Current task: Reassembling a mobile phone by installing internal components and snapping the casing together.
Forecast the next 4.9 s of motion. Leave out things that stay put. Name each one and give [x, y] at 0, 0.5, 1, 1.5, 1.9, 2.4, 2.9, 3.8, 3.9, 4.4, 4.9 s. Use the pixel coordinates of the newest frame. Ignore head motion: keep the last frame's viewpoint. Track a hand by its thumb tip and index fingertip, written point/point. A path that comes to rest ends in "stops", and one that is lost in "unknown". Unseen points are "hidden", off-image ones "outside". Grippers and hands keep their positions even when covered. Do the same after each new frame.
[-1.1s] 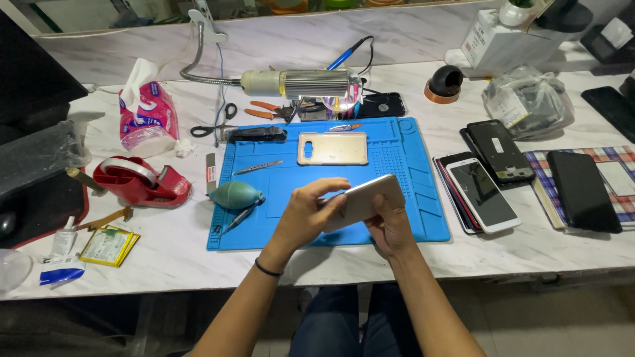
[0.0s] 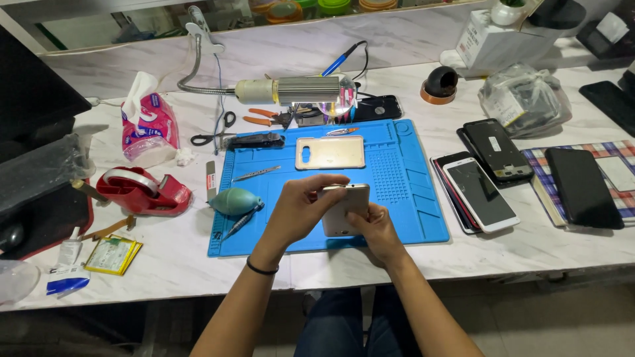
silver smartphone: [345, 209] [342, 212] [352, 185] [354, 210] [359, 212] [350, 220] [343, 228] [348, 215] [348, 216] [343, 207] [355, 208]
left hand: [344, 191]/[348, 179] [359, 191]/[360, 186] [310, 167]/[318, 164] [329, 216]/[333, 207] [346, 212]/[350, 202] [349, 203]/[358, 189] [348, 181]/[358, 178] [361, 196]/[366, 187] [365, 198]/[369, 189] [346, 177]/[352, 172] [327, 199]/[329, 188]
right hand: [335, 211]/[343, 218] [334, 213]/[349, 230] [369, 197]/[370, 182] [370, 212]/[372, 199] [361, 217]/[365, 206] [361, 214]/[361, 200] [349, 212]/[346, 202] [339, 218]/[358, 237] [340, 220]/[357, 236] [341, 216]/[347, 220] [368, 210]/[371, 197]

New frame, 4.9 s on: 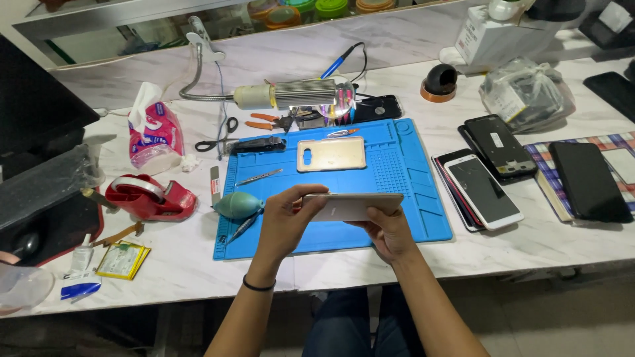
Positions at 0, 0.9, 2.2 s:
left hand: [324, 199]/[325, 189] [364, 199]/[360, 196] [370, 204]/[366, 197]
right hand: [366, 209]/[369, 196] [338, 212]/[347, 217] [356, 215]/[355, 219]

